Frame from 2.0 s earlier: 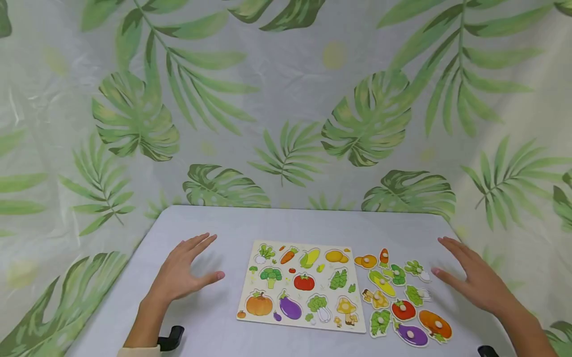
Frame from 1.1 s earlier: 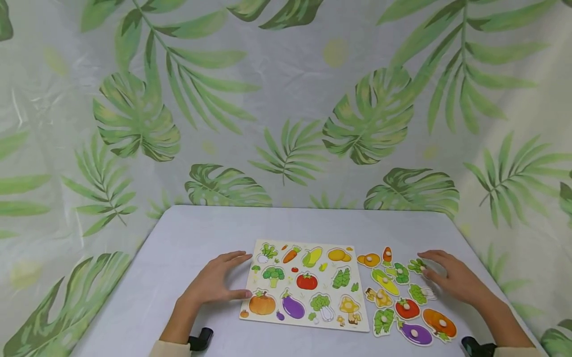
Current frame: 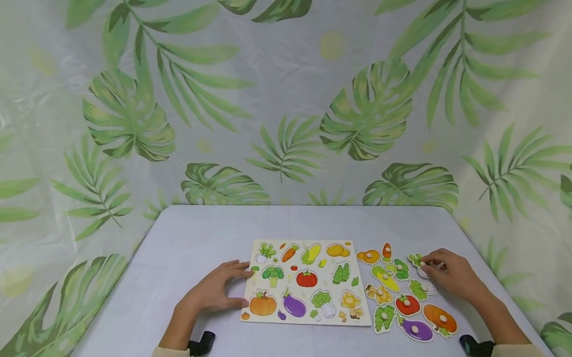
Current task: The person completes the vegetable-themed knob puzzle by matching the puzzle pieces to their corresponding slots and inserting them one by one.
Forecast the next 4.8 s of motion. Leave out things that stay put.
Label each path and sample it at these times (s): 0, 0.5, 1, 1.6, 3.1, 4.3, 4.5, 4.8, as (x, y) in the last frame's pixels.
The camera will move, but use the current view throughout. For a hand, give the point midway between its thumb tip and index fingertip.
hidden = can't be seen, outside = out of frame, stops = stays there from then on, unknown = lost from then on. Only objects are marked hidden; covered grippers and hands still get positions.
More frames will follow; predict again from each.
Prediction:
white radish puzzle piece: (419, 264) (395, 252) (360, 245) (323, 244) (265, 254) stops
right hand: (421, 265) (396, 250) (363, 245) (327, 243) (270, 253) (266, 253) (269, 252) (276, 249)

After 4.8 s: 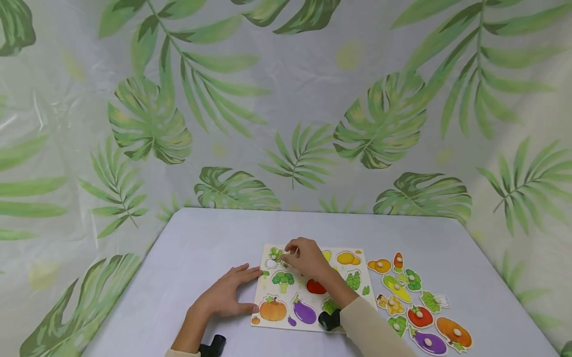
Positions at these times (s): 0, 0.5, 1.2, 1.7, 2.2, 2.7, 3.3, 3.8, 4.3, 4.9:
carrot puzzle piece: (399, 262) (399, 262) (399, 262) (399, 262) (399, 262) (399, 258) (397, 253) (396, 250) (391, 249) (371, 246)
right hand: (287, 253) (305, 253) (351, 247) (381, 249) (394, 257) (400, 260) (398, 256) (397, 250) (392, 248) (373, 245)

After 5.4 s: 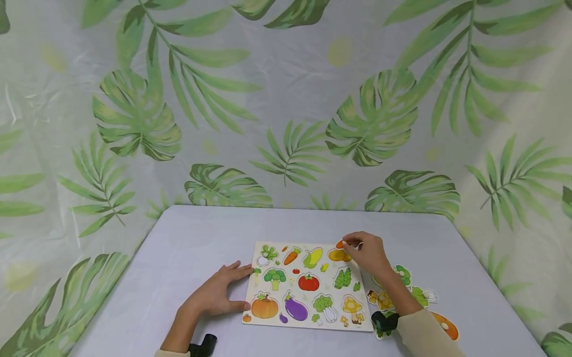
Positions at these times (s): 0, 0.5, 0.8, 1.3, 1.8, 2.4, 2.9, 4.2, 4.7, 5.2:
carrot puzzle piece: (344, 244) (324, 244) (312, 245) (297, 252) (290, 256) stops
right hand: (346, 242) (326, 242) (314, 244) (300, 249) (292, 254) (292, 256) (295, 256) (328, 250) (350, 252) (370, 261)

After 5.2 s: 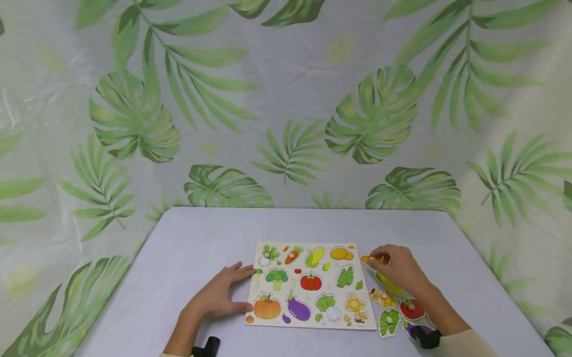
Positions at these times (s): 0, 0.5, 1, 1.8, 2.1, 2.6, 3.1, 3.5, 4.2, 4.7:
corn puzzle piece: (389, 285) (389, 285) (389, 282) (387, 280) (386, 276) (385, 271) (376, 265) (363, 261) (339, 256) (324, 257)
right hand: (371, 259) (381, 266) (383, 277) (389, 281) (389, 277) (390, 269) (382, 261) (369, 257) (345, 251) (328, 252)

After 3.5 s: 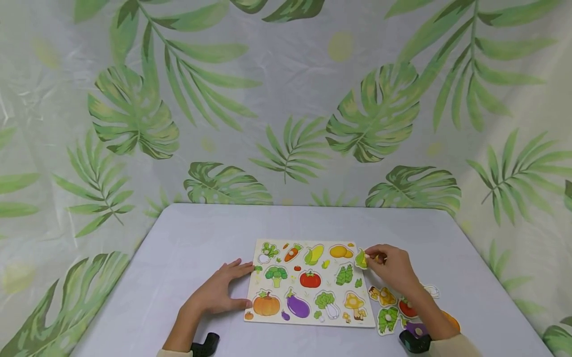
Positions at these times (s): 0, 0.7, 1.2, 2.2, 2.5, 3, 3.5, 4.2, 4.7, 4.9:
corn puzzle piece: (363, 260) (338, 254) (323, 255) (314, 256) stops
right hand: (369, 255) (345, 249) (328, 250) (316, 252) (316, 253) (316, 254) (324, 251) (358, 242) (371, 246) (372, 248)

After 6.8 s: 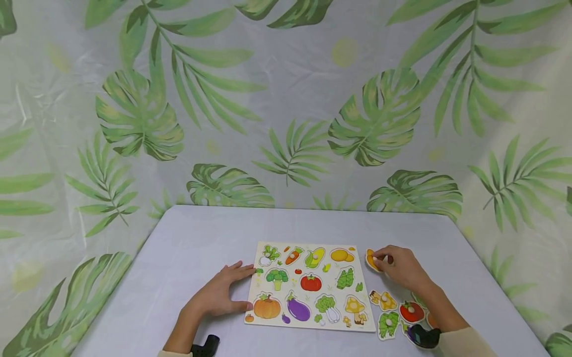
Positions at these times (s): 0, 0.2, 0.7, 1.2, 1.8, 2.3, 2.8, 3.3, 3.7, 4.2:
potato puzzle piece: (374, 261) (374, 260) (370, 256) (363, 252) (351, 251) (343, 254) stops
right hand: (375, 258) (375, 257) (372, 255) (366, 254) (354, 251) (347, 253) (345, 255) (345, 255) (351, 253) (364, 254)

